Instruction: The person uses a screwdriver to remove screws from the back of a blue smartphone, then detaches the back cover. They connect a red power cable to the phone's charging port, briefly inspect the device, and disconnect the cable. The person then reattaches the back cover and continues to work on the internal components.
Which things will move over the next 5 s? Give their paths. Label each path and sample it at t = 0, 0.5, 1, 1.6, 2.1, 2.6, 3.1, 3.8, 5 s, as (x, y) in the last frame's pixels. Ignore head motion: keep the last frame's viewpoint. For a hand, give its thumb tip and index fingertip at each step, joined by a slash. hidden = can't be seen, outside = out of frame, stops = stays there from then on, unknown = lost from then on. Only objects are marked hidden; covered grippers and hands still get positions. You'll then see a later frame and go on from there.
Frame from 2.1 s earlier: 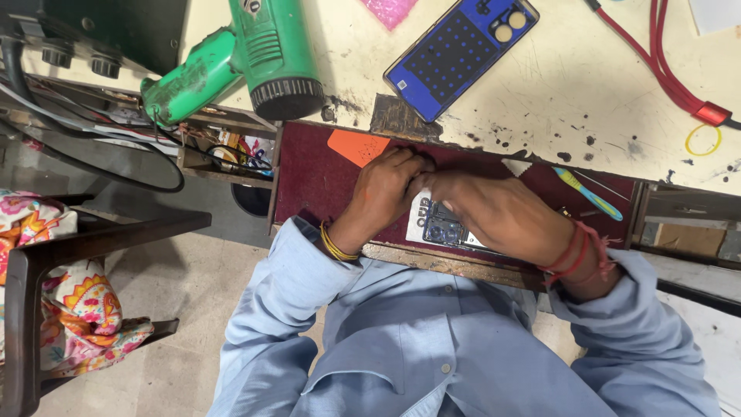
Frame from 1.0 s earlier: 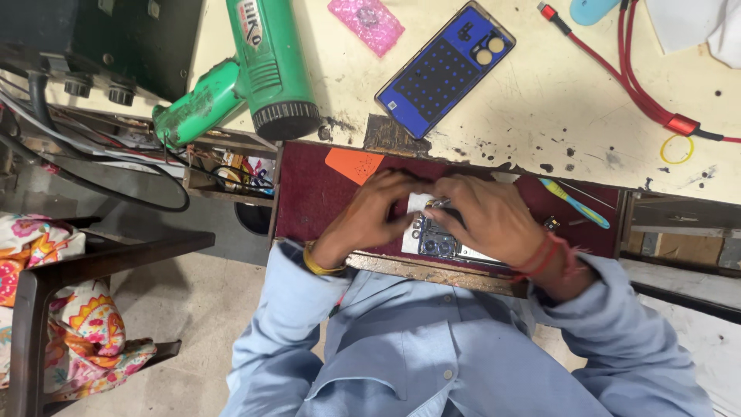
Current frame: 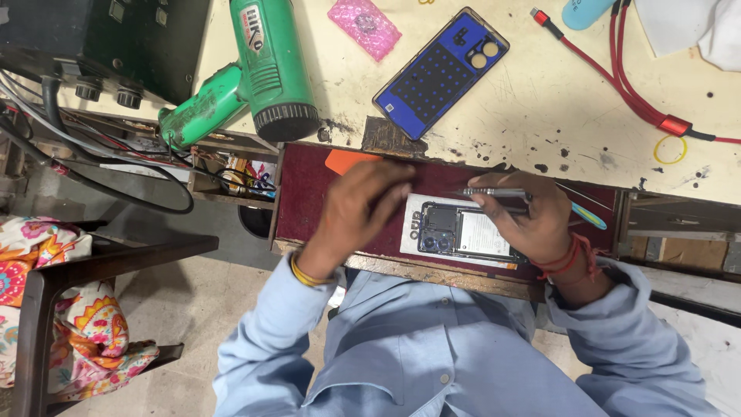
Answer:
silver precision screwdriver: (491, 191) (495, 182) (501, 179) (506, 186) (481, 209) (476, 209) (485, 204) (463, 223) (420, 239)
left hand: (415, 181)/(415, 156) (397, 88)/(399, 88) (413, 75)/(408, 66) (423, 177)/(426, 171) (420, 203)/(431, 210) (421, 203)/(431, 209) (413, 205)/(417, 194) (421, 222)/(422, 201) (420, 257)/(434, 202)
right hand: (476, 195)/(496, 179) (477, 184)/(505, 165) (485, 180)/(514, 161) (493, 187)/(525, 172) (475, 215)/(507, 199) (470, 217)/(494, 199) (473, 206)/(496, 189) (447, 230)/(460, 211) (434, 250)/(431, 235)

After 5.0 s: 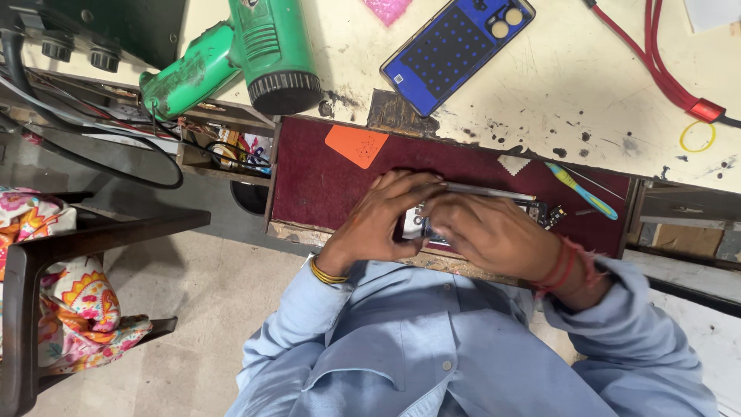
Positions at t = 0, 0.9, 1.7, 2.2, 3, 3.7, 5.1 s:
silver precision screwdriver: (427, 225) (427, 204) (465, 213) (506, 177) (508, 179) (489, 197) (472, 199)
smartphone: (477, 203) (484, 202) (481, 211) (473, 220) stops
left hand: (424, 242)/(442, 186) (428, 242)/(438, 174) (431, 234)/(440, 167) (399, 65)/(404, 61) (411, 102)/(404, 100) (423, 197)/(430, 199) (398, 186)/(401, 170)
right hand: (441, 237)/(438, 221) (439, 234)/(436, 216) (449, 217)/(466, 202) (485, 177)/(518, 158) (487, 178)/(524, 160) (478, 205)/(512, 185) (457, 204)/(477, 187)

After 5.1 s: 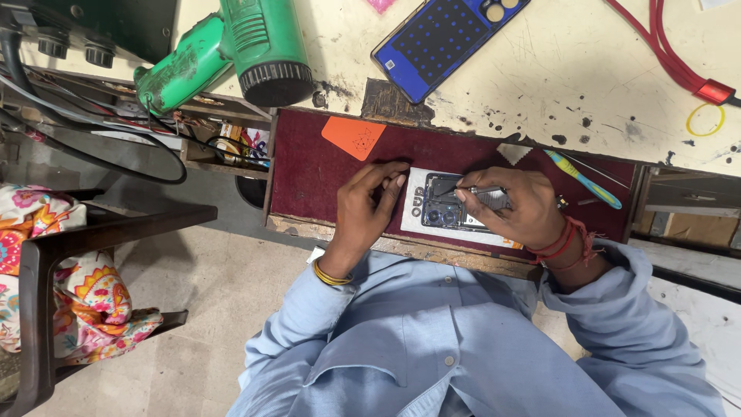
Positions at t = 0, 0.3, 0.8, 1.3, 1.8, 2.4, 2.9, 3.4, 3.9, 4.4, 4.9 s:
silver precision screwdriver: (475, 191) (462, 196) hidden hidden hidden hidden hidden (466, 190) (461, 190) (453, 199) (481, 194)
left hand: (400, 179)/(403, 163) (399, 176)/(401, 161) (402, 185)/(406, 167) (386, 182)/(388, 168) (388, 186)/(398, 170) (393, 169)/(389, 175) (403, 174)/(407, 178) (409, 174)/(416, 182) (409, 172)/(416, 185) (409, 170)/(417, 182) (414, 189)/(421, 166)
right hand: (460, 196)/(479, 179) (456, 205)/(465, 185) (442, 210)/(427, 188) (432, 205)/(441, 187) (426, 208)/(438, 196) (434, 210)/(444, 189) (439, 210)/(444, 191) (455, 198)/(491, 183) (451, 200)/(486, 187) (443, 211)/(479, 212) (458, 200)/(474, 186)

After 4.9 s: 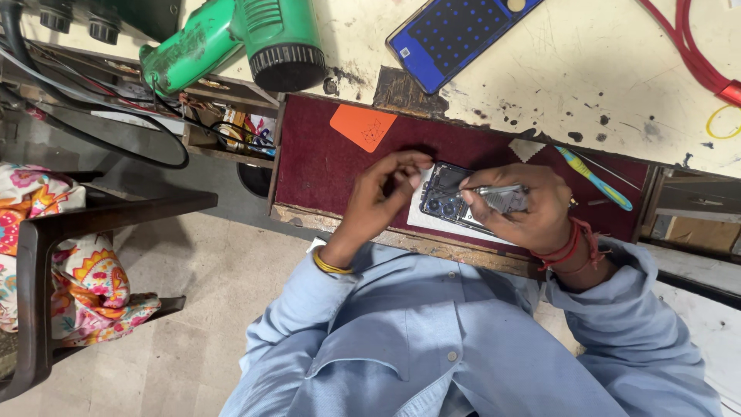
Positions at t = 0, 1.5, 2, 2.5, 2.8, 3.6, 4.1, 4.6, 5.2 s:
silver precision screwdriver: (491, 190) hidden hidden hidden (469, 157) (482, 147) (504, 152) stops
smartphone: (475, 202) (492, 192) (490, 191) (490, 190) (484, 202) stops
blue phone back cover: (461, 30) (461, 30) (461, 30) (461, 30) (461, 30) outside outside (484, 5) (456, 2)
yellowed clear phone case: (461, 30) (461, 30) (461, 30) (461, 30) (461, 30) outside outside outside outside
left hand: (422, 183)/(430, 160) (430, 219)/(444, 170) (431, 221)/(443, 171) (429, 222)/(443, 173) (430, 207)/(439, 162) (485, 32)/outside outside outside (448, 20)/outside
right hand: (467, 195)/(485, 182) (432, 231)/(429, 217) (440, 228)/(434, 206) (446, 227)/(434, 203) (482, 185)/(478, 155) (476, 162)/(478, 151) (460, 126)/(509, 44) (474, 101)/(522, 19) (509, 78)/(558, 6)

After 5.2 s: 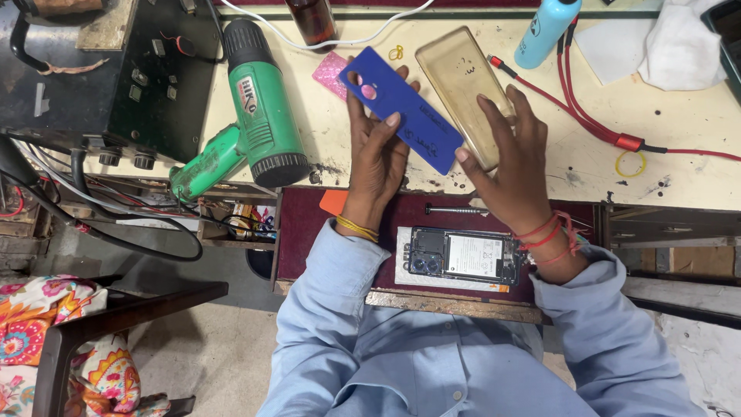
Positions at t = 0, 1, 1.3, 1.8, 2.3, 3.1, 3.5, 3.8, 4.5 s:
blue phone back cover: (401, 111) (461, 254) (463, 255) (467, 256) (466, 257) (471, 251) (465, 259) (463, 262) (470, 251)
yellowed clear phone case: (469, 95) (465, 124) stops
left hand: (400, 121)/(356, 67) (421, 285)/(424, 230) (423, 283)/(425, 233) (424, 282)/(428, 234) (425, 281)/(431, 232) (435, 258)/(448, 243) (439, 264)/(447, 250) (442, 270)/(449, 257) (436, 258)/(441, 241)
right hand: (459, 154)/(483, 100) (487, 291)/(476, 241) (492, 293)/(480, 243) (496, 294)/(486, 244) (494, 295)/(481, 254) (509, 266)/(495, 246) (492, 274)/(474, 254) (491, 271)/(474, 256) (500, 271)/(530, 230)

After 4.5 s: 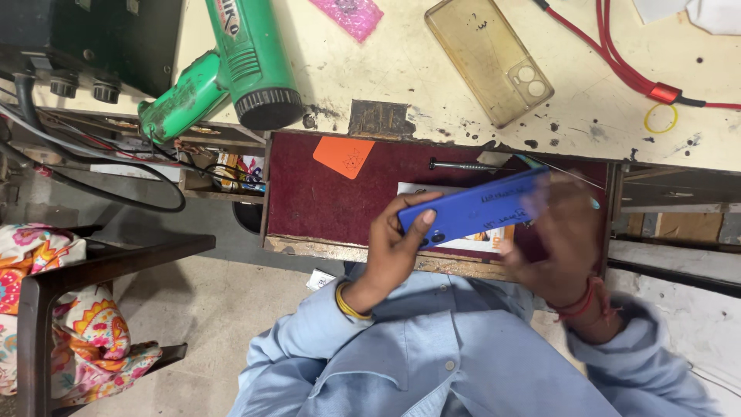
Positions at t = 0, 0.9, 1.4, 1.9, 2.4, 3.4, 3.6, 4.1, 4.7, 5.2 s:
smartphone: (475, 208) (487, 229) (483, 226) (480, 227) (468, 219) (460, 203) (456, 196) (447, 194) stops
blue phone back cover: (475, 210) (487, 230) (483, 227) (480, 228) (468, 220) hidden hidden hidden hidden hidden
left hand: (437, 217)/(443, 199) (440, 244)/(446, 226) (421, 218)/(442, 210) (437, 219)/(447, 211) (419, 202)/(435, 200) (407, 182)/(428, 174) (409, 178)/(427, 157) (402, 180)/(425, 151) (398, 185)/(419, 158) (399, 185)/(421, 159)
right hand: (504, 232)/(541, 189) (557, 213)/(550, 202) (560, 209)/(551, 204) (560, 216)/(544, 212) (517, 224)/(525, 203) (484, 231)/(492, 181) (477, 222)/(484, 165) (468, 214)/(476, 165) (465, 214)/(475, 179) (466, 215)/(477, 183)

